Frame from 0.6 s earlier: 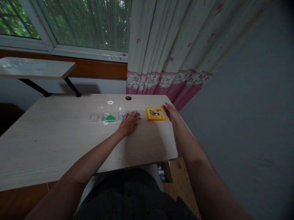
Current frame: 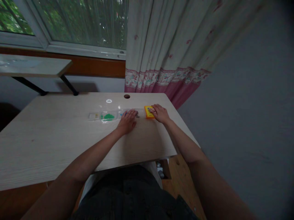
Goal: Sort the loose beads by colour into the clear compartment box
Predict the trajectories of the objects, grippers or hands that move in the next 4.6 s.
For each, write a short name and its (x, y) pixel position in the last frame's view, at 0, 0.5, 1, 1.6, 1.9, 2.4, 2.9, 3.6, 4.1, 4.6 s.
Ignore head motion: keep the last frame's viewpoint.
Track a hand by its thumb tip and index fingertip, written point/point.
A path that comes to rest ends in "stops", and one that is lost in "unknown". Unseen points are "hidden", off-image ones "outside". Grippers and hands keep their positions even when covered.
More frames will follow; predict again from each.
orange plastic case with picture lid: (151, 112) (153, 115) (153, 115) (153, 115) (153, 115) (153, 115) (153, 115) (153, 115) (155, 113) (157, 113)
clear box of purple beads: (139, 114) (137, 112) (152, 109) (152, 111) (153, 112) (153, 112) (153, 112) (153, 112) (154, 111) (156, 111)
clear box of blue beads: (124, 114) (124, 114) (124, 114) (143, 107) (154, 107) (157, 109) hidden hidden (155, 108) (156, 109)
clear box of green beads: (108, 116) (108, 116) (108, 116) (110, 116) (125, 115) (143, 117) (155, 105) stops
small clear box with yellow bead: (94, 116) (94, 116) (94, 116) (94, 116) (94, 116) (94, 116) (97, 117) (154, 104) (156, 104) (157, 102)
left hand: (135, 122)/(137, 112) (124, 118)/(122, 106) (115, 119)/(113, 106) (110, 120)/(110, 109) (125, 118)/(124, 106) (134, 123)/(133, 105) (97, 121)/(97, 113) (131, 120)/(130, 106) (145, 103)/(143, 99) (148, 103)/(145, 99)
right hand: (152, 111)/(152, 106) (137, 115)/(136, 107) (149, 113)/(148, 102) (143, 110)/(142, 99) (151, 112)/(150, 100) (142, 122)/(138, 106) (151, 109)/(151, 97) (151, 110)/(149, 100) unknown

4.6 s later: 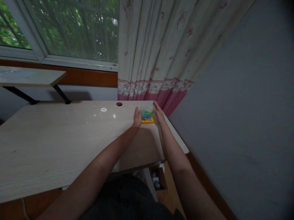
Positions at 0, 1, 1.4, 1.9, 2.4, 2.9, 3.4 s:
left hand: (139, 110)/(137, 107) (136, 107)/(135, 106) (102, 136)/(102, 123) (98, 144)/(97, 132) stops
right hand: (154, 108)/(153, 103) (160, 111)/(154, 106) (131, 129)/(132, 116) (118, 141)/(119, 129) (118, 140)/(120, 129) (127, 129)/(126, 123) (147, 111)/(147, 104)

